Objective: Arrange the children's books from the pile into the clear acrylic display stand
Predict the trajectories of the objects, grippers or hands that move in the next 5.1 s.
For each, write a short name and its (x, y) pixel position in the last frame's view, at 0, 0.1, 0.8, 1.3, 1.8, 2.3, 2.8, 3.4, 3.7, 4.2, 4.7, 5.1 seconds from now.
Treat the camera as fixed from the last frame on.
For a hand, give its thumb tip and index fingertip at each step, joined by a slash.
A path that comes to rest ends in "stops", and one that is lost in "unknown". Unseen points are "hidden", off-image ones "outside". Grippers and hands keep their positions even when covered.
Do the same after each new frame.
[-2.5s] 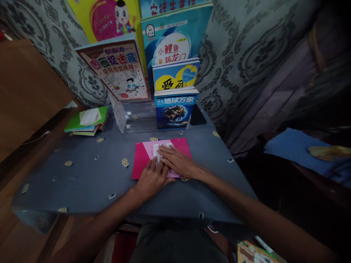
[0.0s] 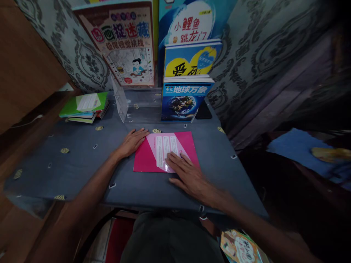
pink picture puzzle book: (166, 152) (165, 152) (167, 152) (167, 154) (172, 158) (170, 135) (166, 153) stops
left hand: (144, 138)/(149, 133) (144, 138)/(149, 133) (145, 140)/(150, 134) (171, 179)/(170, 155) (156, 167)/(156, 168) (138, 133)/(146, 143) (151, 143)/(145, 151) (149, 138)/(152, 136) (147, 140)/(153, 134) (149, 139)/(152, 135) (167, 138)/(170, 131) (177, 147)/(182, 140)
right hand: (168, 180)/(162, 160) (174, 174)/(168, 155) (178, 144)/(176, 133) (179, 147)/(177, 135) (203, 149)/(190, 157) (186, 149)/(180, 143) (178, 150)/(181, 147) (170, 140)/(164, 136) (140, 138)/(142, 127) (170, 132)/(167, 128) (182, 123)/(173, 124) (183, 123)/(172, 123)

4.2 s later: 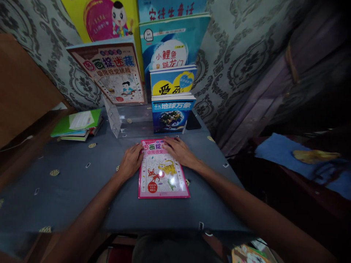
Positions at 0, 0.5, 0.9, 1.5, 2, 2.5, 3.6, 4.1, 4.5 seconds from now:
left hand: (142, 153)/(145, 149) (160, 152)/(163, 144) (170, 159)/(175, 152) (177, 186)/(187, 180) (170, 177)/(178, 172) (142, 144)/(146, 134) (145, 149)/(150, 142) (144, 149)/(149, 143) (142, 149)/(145, 146)
right hand: (163, 146)/(160, 141) (173, 136)/(165, 136) (173, 137)/(164, 136) (173, 136)/(165, 138) (168, 142)/(164, 139) (148, 154)/(142, 150) (151, 210)/(144, 188) (166, 182)/(160, 165) (169, 157)/(166, 148)

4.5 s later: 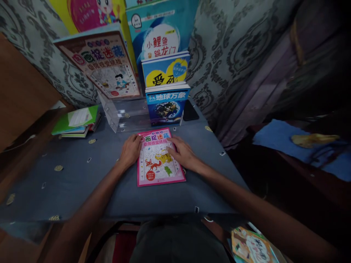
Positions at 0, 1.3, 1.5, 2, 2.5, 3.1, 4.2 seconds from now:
pink picture puzzle book: (159, 156) (138, 161) (139, 161) (140, 162) (142, 162) (142, 163) (140, 156)
left hand: (140, 142)/(143, 139) (158, 154)/(155, 154) (161, 157)/(156, 154) (142, 184)/(146, 165) (151, 189)/(152, 175) (143, 178)/(144, 165) (113, 132)/(125, 135)
right hand: (166, 148)/(164, 139) (173, 143)/(167, 137) (172, 144)/(165, 138) (160, 149)/(153, 144) (156, 154)/(149, 148) (156, 174)/(151, 161) (153, 145)/(153, 135)

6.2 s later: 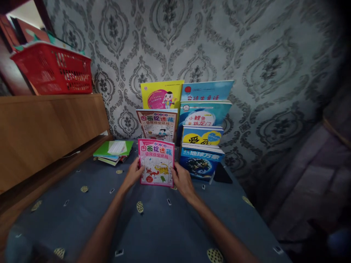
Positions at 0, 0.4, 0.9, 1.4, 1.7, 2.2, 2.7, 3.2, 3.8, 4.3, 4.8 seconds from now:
pink picture puzzle book: (157, 163) (156, 162) (156, 163) (157, 163) (156, 163) (156, 163) (156, 161) (155, 151) (156, 136) (157, 117) (157, 115)
left hand: (146, 167)/(145, 160) (146, 167)/(145, 160) (146, 167)/(145, 161) (146, 167)/(145, 161) (146, 167)/(145, 160) (146, 168)/(145, 160) (144, 162)/(144, 157) (143, 153)/(143, 147) (143, 140)/(144, 135) (145, 123)/(145, 115) (144, 121)/(144, 116)
right hand: (171, 168)/(169, 170) (171, 168)/(169, 170) (172, 168)/(169, 171) (172, 169)/(169, 170) (171, 168)/(169, 171) (172, 169)/(169, 171) (170, 164)/(167, 165) (169, 154)/(166, 154) (171, 139)/(168, 140) (173, 121)/(170, 121) (175, 120)/(171, 119)

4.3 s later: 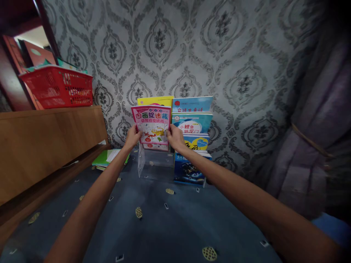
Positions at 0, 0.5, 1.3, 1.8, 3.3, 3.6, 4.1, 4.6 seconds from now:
pink picture puzzle book: (152, 126) (153, 125) (154, 131) stops
left hand: (142, 132)/(142, 125) (141, 130)/(141, 126) (142, 136)/(142, 132) (141, 137)/(141, 133) (142, 132)/(142, 128) stops
right hand: (167, 130)/(164, 130) (168, 129)/(165, 128) (170, 129)/(165, 124) (164, 133)/(167, 119) (163, 143)/(157, 136) (162, 149)/(156, 143) (162, 160)/(156, 156) (164, 175)/(157, 169)

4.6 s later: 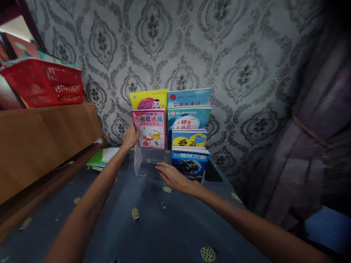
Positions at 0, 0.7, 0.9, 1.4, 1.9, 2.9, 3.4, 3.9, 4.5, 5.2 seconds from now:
green book with white panel: (105, 157) (105, 157) (105, 157) (105, 157) (108, 156) (109, 157) (108, 164) (106, 179) (110, 198) (115, 202)
left hand: (136, 131)/(136, 127) (135, 133)/(134, 128) (135, 134)/(134, 128) (131, 147)/(131, 140) (117, 164)/(110, 156) (117, 165)/(114, 162) (113, 179)/(112, 171) (106, 200)/(109, 191) (104, 210)/(108, 203) (103, 192)/(101, 185)
right hand: (160, 173)/(154, 168) (159, 191)/(152, 185) (159, 195)/(151, 189) (161, 204)/(154, 197) (161, 205)/(154, 201) (161, 206)/(154, 203) (161, 206)/(154, 203) (160, 207)/(153, 203) (160, 207)/(153, 203) (162, 206)/(154, 200)

